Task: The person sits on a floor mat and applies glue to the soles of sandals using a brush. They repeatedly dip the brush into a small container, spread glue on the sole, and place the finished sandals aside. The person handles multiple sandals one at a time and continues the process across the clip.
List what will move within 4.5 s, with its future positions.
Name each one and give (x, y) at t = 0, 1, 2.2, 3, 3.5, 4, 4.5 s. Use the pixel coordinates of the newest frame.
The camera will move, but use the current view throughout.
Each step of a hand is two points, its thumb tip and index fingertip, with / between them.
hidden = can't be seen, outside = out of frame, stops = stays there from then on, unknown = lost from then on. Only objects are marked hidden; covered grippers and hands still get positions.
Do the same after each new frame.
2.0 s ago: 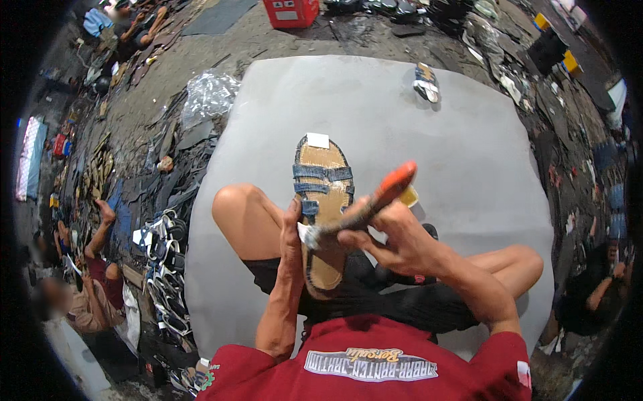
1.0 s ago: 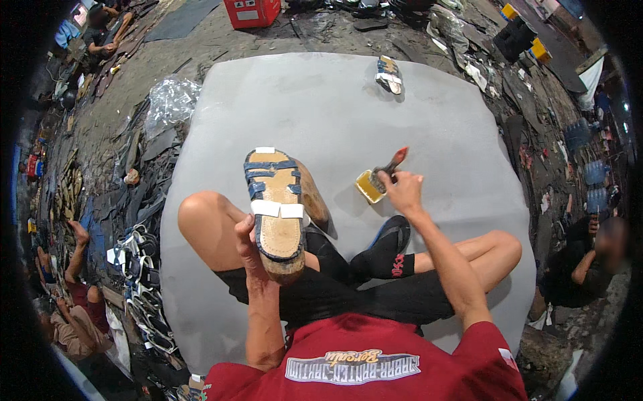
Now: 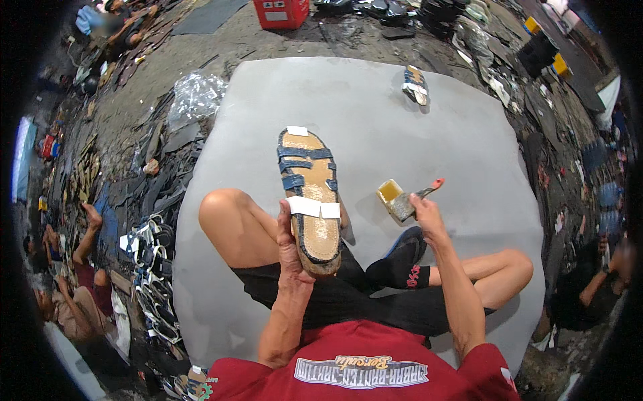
orange-handled glue brush: (414, 199) (405, 184) (420, 181) (409, 190) (415, 186) stops
blue and white strap sandal: (310, 196) (308, 200) (303, 184) (311, 192) (316, 167) (394, 167) (419, 151)
wooden shoe last: (320, 269) (309, 281) (314, 250) (311, 270) (335, 228) (392, 214) (419, 188)
left hand: (275, 201)/(315, 192) (273, 210)/(309, 195) (278, 194)/(311, 181) (278, 201)/(315, 194) (296, 188)/(310, 175) (371, 179)/(370, 173) (403, 163)/(397, 155)
right hand: (411, 195)/(408, 204) (380, 206)/(377, 194) (419, 190)/(400, 185) (412, 183)/(409, 193) (362, 226)/(366, 198) (405, 210)/(409, 196) (424, 190)/(435, 181)

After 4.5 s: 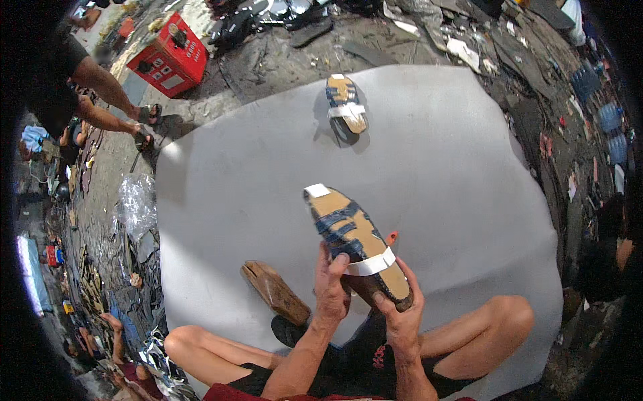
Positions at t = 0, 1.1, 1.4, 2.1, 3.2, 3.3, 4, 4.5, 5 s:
blue and white strap sandal: (357, 244) (301, 121) (309, 108) (316, 123) stops
wooden shoe last: (370, 286) (334, 287) (338, 287) (272, 304) (252, 307) (253, 307) (257, 315) (316, 352) (309, 306)
left hand: (341, 259)/(338, 237) (286, 116)/(291, 117) (292, 104)/(295, 106) (254, 312)/(276, 285) (231, 306)/(260, 289) (230, 307)/(260, 289) (240, 323)/(264, 295) outside/(239, 384) (191, 393)/(198, 390)
right hand: (371, 297)/(395, 261) (347, 318)/(370, 287) (351, 318)/(374, 289) (327, 344)/(360, 283) (535, 352)/(526, 328) (516, 340)/(523, 334) (504, 344)/(514, 333) (377, 327)/(347, 336) (314, 322)/(317, 282)

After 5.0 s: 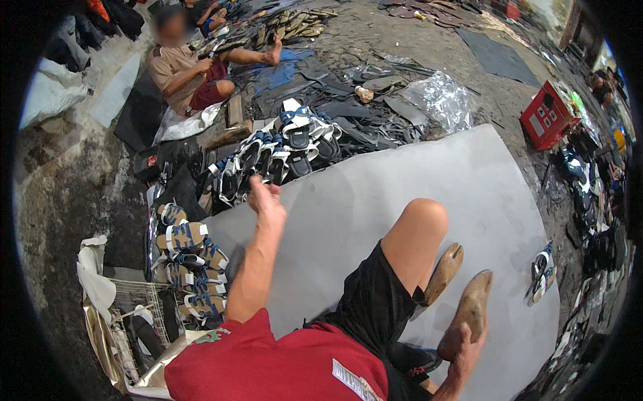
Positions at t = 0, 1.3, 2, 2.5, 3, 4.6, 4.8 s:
wooden shoe last: (467, 314) (455, 298) (457, 306) (452, 257) (449, 265) (488, 304) (439, 288)
blue and white strap sandal: hidden (473, 176) (277, 272) (278, 278) stops
blue and white strap sandal: (295, 124) (295, 124) (295, 124) (295, 124) (300, 114) (345, 201) (345, 201)
blue and white strap sandal: hidden hidden hidden hidden hidden (370, 180) (394, 131)
left hand: (259, 174)/(260, 180) (421, 257)/(424, 227) (293, 296)/(290, 295) (311, 146)/(315, 151) (309, 142)/(314, 145) (369, 200)/(359, 190) (399, 188)/(399, 175)
right hand: (469, 324)/(481, 312) (442, 348)/(477, 315) (460, 326)/(477, 315) (437, 265)/(451, 259) (438, 273)/(462, 267) (491, 333)/(486, 310) (443, 326)/(464, 303)

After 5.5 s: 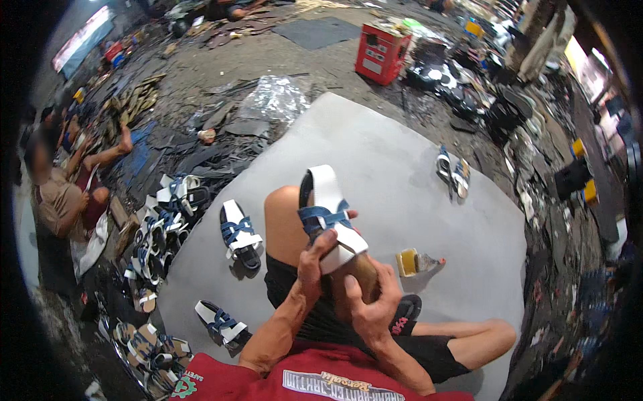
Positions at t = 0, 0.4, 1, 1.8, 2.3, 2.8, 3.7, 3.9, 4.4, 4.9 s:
orange-handled glue brush: (429, 263) (429, 263) (429, 263) (427, 264) (426, 257) (434, 258) (434, 266) (429, 269) (462, 260) (472, 257)
wooden shoe last: (352, 276) (353, 267) (366, 260) (350, 320) (352, 318) (356, 321) (348, 338) (350, 341) (373, 330) (378, 336)
blue and white strap sandal: (328, 221) (327, 219) (347, 228) (362, 266) (355, 265) (352, 265) (351, 268) (360, 273) (387, 279) (375, 282)
left hand: (330, 229)/(343, 212) (335, 233)/(343, 217) (317, 225)/(335, 209) (333, 242)/(375, 253) (327, 241)/(365, 250) (323, 241)/(359, 244) (320, 241)/(362, 247) (326, 247)/(357, 248) (371, 283)/(384, 265) (353, 284)/(382, 264)
right hand: (347, 280)/(364, 258) (344, 268)/(360, 235) (385, 243)/(376, 228) (430, 260)/(424, 266) (420, 257)/(422, 260) (427, 257)/(427, 262) (423, 267)/(422, 277) (431, 263)/(421, 268) (429, 258)/(434, 250) (441, 252)/(445, 245)

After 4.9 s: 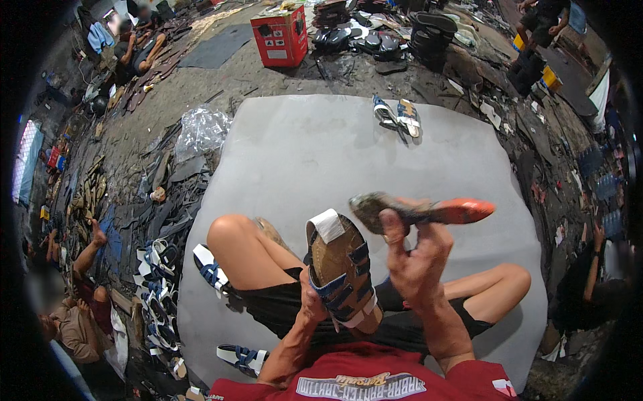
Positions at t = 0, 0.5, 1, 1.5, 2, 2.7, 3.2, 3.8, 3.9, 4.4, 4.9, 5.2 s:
orange-handled glue brush: (417, 213) (402, 221) (373, 244) (399, 206) (413, 205) (419, 194) (379, 233) (394, 217) (391, 220) (327, 257) (377, 223) (383, 207)
wooden shoe last: (368, 323) (347, 346) (326, 342) (323, 344) (324, 341) (320, 349) (322, 345) (323, 334) (327, 335) (325, 325) (322, 329) (323, 333)
blue and white strap sandal: (341, 271) (329, 278) (328, 268) (337, 276) (335, 269) (330, 269) (320, 264) (311, 255) (323, 258) (326, 247) (309, 254) (314, 257)
left hand: (311, 285)/(345, 247) (300, 268)/(340, 259) (291, 252)/(331, 248) (310, 246)/(345, 245) (301, 249)/(335, 244) (287, 243)/(327, 237) (285, 238)/(325, 232) (274, 228)/(310, 218) (287, 226)/(321, 219) (285, 224)/(322, 220) (270, 225)/(310, 218) (274, 230)/(314, 221)
right hand: (384, 217)/(388, 206) (377, 227)/(379, 214) (365, 248)/(361, 238) (375, 225)/(367, 217) (392, 225)/(388, 216) (388, 213)/(376, 201) (366, 244)/(353, 227) (379, 231)/(368, 216) (360, 241)/(347, 224) (327, 264)/(303, 240) (363, 237)/(350, 216) (368, 223)/(358, 203)

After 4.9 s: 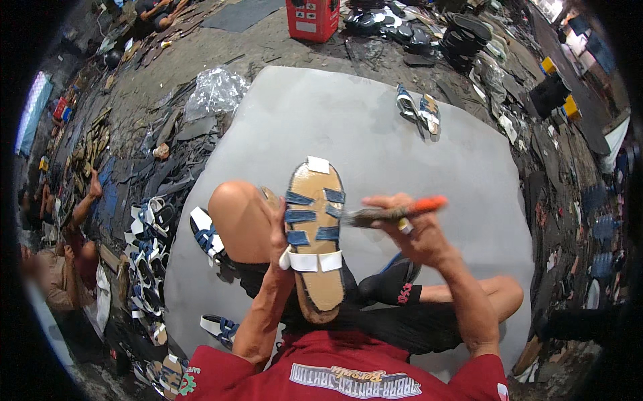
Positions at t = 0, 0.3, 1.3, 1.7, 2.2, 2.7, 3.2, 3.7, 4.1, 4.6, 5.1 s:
orange-handled glue brush: (392, 213) (398, 197) (426, 208) (417, 193) (401, 211) (414, 183) (386, 220) (408, 233) (419, 237) (386, 258) (403, 211)
wooden shoe last: (318, 314) (318, 318) (316, 280) (329, 294) (324, 292) (321, 302) (314, 303) (316, 300) (308, 303) (309, 276) (320, 287)
blue and white strap sandal: (314, 234) (318, 238) (309, 219) (329, 220) (324, 217) (332, 224) (322, 221) (318, 218) (302, 220) (298, 203) (324, 208)
left hand: (277, 198)/(320, 197) (281, 204)/(323, 201) (275, 232)/(315, 217) (286, 228)/(331, 222) (284, 227)/(333, 216) (285, 226)/(335, 221) (272, 222)/(322, 218) (272, 221)/(321, 215) (257, 225)/(317, 216) (260, 210)/(294, 199) (284, 213)/(322, 202)
right hand: (374, 224)/(364, 201) (381, 210)/(373, 189) (414, 214)/(417, 222) (410, 194)/(397, 193) (386, 224)/(384, 212) (377, 209)/(373, 193) (365, 236)/(362, 222) (359, 254)/(355, 238) (377, 261)/(373, 242) (358, 276)/(356, 257) (362, 243)/(351, 231)

